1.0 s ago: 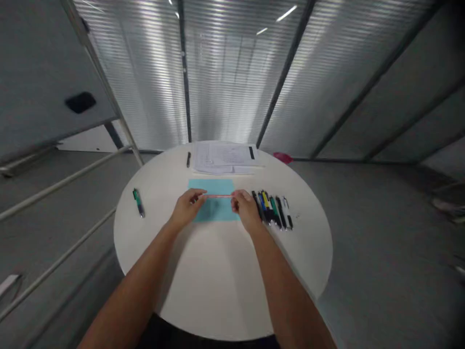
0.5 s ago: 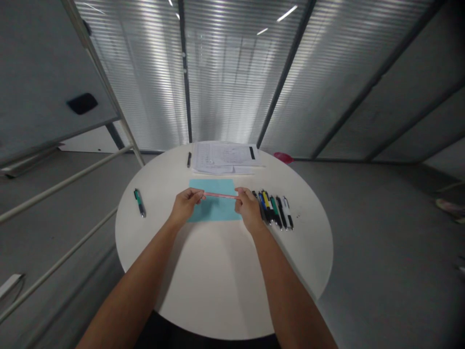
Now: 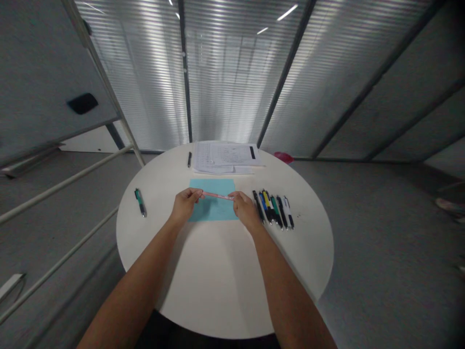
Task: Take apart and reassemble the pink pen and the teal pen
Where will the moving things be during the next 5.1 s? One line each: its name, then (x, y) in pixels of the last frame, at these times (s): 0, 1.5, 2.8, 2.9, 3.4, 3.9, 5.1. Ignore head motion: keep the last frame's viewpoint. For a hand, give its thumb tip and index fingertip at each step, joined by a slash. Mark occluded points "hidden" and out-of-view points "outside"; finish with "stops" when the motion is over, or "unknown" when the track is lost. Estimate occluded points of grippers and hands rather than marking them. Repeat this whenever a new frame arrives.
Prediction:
pink pen tip: (202, 194) (200, 194) (201, 192) (202, 192) (201, 192) (197, 191) (204, 209)
right hand: (236, 191)/(230, 198) (241, 194)/(239, 191) (229, 197)/(229, 194) (231, 196)/(231, 193) (227, 197)/(225, 196) (228, 199)/(229, 198) (232, 200)/(231, 200)

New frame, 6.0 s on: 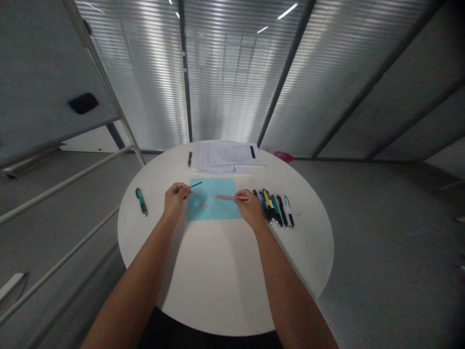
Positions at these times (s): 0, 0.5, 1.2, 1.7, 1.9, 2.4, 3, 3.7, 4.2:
pink pen barrel: (231, 197) (227, 201) (225, 205) (225, 205) (225, 207) (232, 190) (222, 193) (226, 198) (214, 204)
thin ink refill: (193, 185) (203, 192) (208, 201) (204, 205) (208, 207) (212, 204) (205, 194) (199, 192) (200, 196)
left hand: (190, 188)/(188, 190) (201, 193)/(200, 194) (200, 200)/(202, 199) (188, 198)/(194, 192) (206, 206)/(209, 201) (211, 203)/(211, 204) (208, 195)/(207, 193) (187, 183)/(191, 188) (189, 185)/(192, 189)
right hand: (236, 198)/(236, 197) (232, 203)/(231, 193) (228, 200)/(226, 199) (231, 211)/(228, 205) (230, 210)/(230, 209) (240, 196)/(235, 192) (221, 198)/(222, 203) (227, 203)/(226, 204) (217, 207)/(208, 198)

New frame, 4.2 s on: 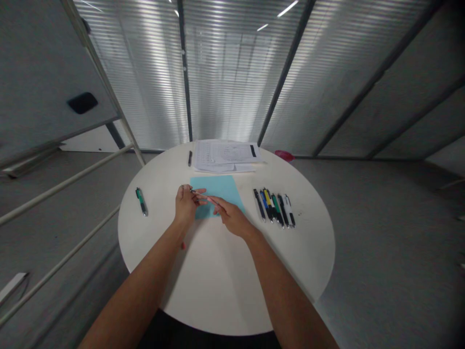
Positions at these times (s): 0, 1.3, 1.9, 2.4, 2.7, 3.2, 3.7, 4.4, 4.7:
pink pen barrel: (215, 204) (223, 200) stops
pink pen tip: (182, 246) hidden (205, 188) hidden hidden hidden hidden hidden hidden
thin ink refill: (201, 196) (214, 190) (217, 191) (216, 194) (214, 195) (217, 194) hidden hidden hidden
left hand: (189, 184)/(192, 188) (179, 241)/(182, 236) (204, 179)/(205, 188) (189, 187)/(191, 186) (198, 196)/(199, 197) (207, 193)/(208, 196) (211, 194)/(210, 192) stops
right hand: (218, 207)/(209, 197) (221, 202)/(218, 199) (223, 202)/(220, 197) (224, 204)/(220, 200) (223, 205)/(219, 202) (222, 201)/(219, 198) (223, 200)/(218, 195) (223, 202)/(217, 192) (224, 201)/(218, 190)

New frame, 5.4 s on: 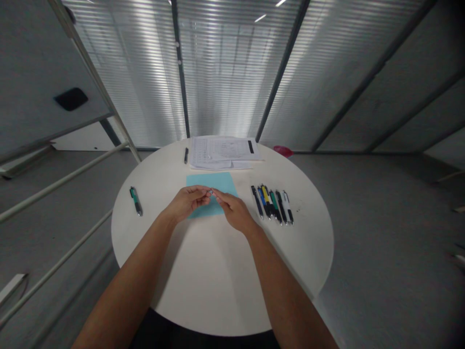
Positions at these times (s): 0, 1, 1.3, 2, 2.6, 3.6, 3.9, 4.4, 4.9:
pink pen tip: hidden hidden hidden (207, 190) (209, 193) (205, 190) (204, 188) (200, 185) (199, 184)
left hand: (208, 192)/(210, 190) (210, 197)/(210, 200) (211, 193)/(211, 189) (206, 188)/(206, 187) (210, 192)/(210, 191) (206, 188)/(207, 188) (203, 187)/(205, 187) (199, 184)/(200, 183) (198, 183)/(198, 182)
right hand: (219, 200)/(212, 190) (217, 203)/(211, 200) (216, 201)/(212, 198) (219, 197)/(213, 192) (219, 200)/(213, 194) (218, 199)/(217, 203) (221, 196)/(220, 205) (222, 194)/(220, 202) (221, 194)/(221, 200)

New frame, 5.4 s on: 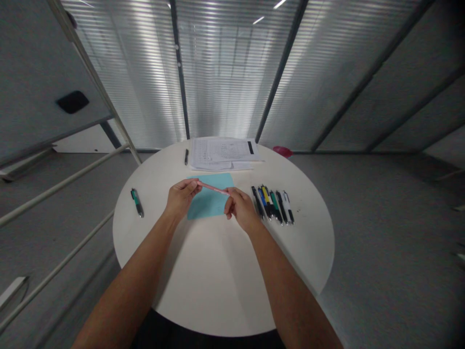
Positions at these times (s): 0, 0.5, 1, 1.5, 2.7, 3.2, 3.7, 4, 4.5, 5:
pink pen barrel: (215, 189) (216, 194) (228, 185) (250, 201) (241, 197) (263, 198) (251, 193) (250, 192) hidden hidden
pink pen tip: (199, 182) (200, 184) (210, 185) (234, 209) (231, 208) (254, 214) hidden hidden hidden hidden
teal pen with black grip: (137, 202) (137, 202) (137, 202) (137, 202) (137, 202) (137, 202) (137, 202) (137, 202) (137, 201) (198, 192)
left hand: (197, 183)/(198, 182) (198, 184)/(197, 182) (208, 189)/(209, 183) (202, 202)/(202, 192) (203, 202)/(203, 193) (203, 202)/(203, 193) (204, 202)/(203, 193) (202, 200)/(204, 195) (160, 192)/(153, 190) (206, 192)/(211, 189)
right hand: (230, 189)/(223, 192) (229, 188)/(226, 211) (252, 179)/(242, 182) (273, 184)/(265, 190) (255, 178)/(248, 194) (264, 185)/(262, 177) (254, 197)/(247, 187) (254, 196)/(248, 194) (251, 194)/(247, 193) (231, 190)/(227, 187)

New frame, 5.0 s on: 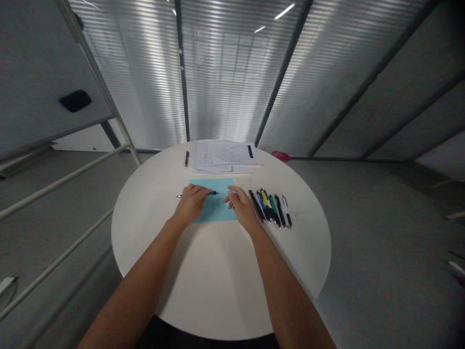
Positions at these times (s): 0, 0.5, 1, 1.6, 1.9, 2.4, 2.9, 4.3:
teal pen with black grip: (199, 194) (215, 191) (218, 189) (218, 190) (218, 191) stops
left hand: (206, 195)/(211, 192) (207, 195)/(208, 189) (200, 187)/(204, 187) (199, 187)/(203, 186) (199, 187)/(203, 185) (200, 188)/(204, 187) (203, 190)/(203, 192) (202, 189)/(202, 191)
right hand: (231, 193)/(227, 189) (235, 190)/(232, 195) (241, 188)/(235, 190) (237, 191)/(237, 188) (237, 193)/(236, 189) (236, 189)/(233, 191) (236, 188)/(232, 193) (232, 194)/(232, 190)

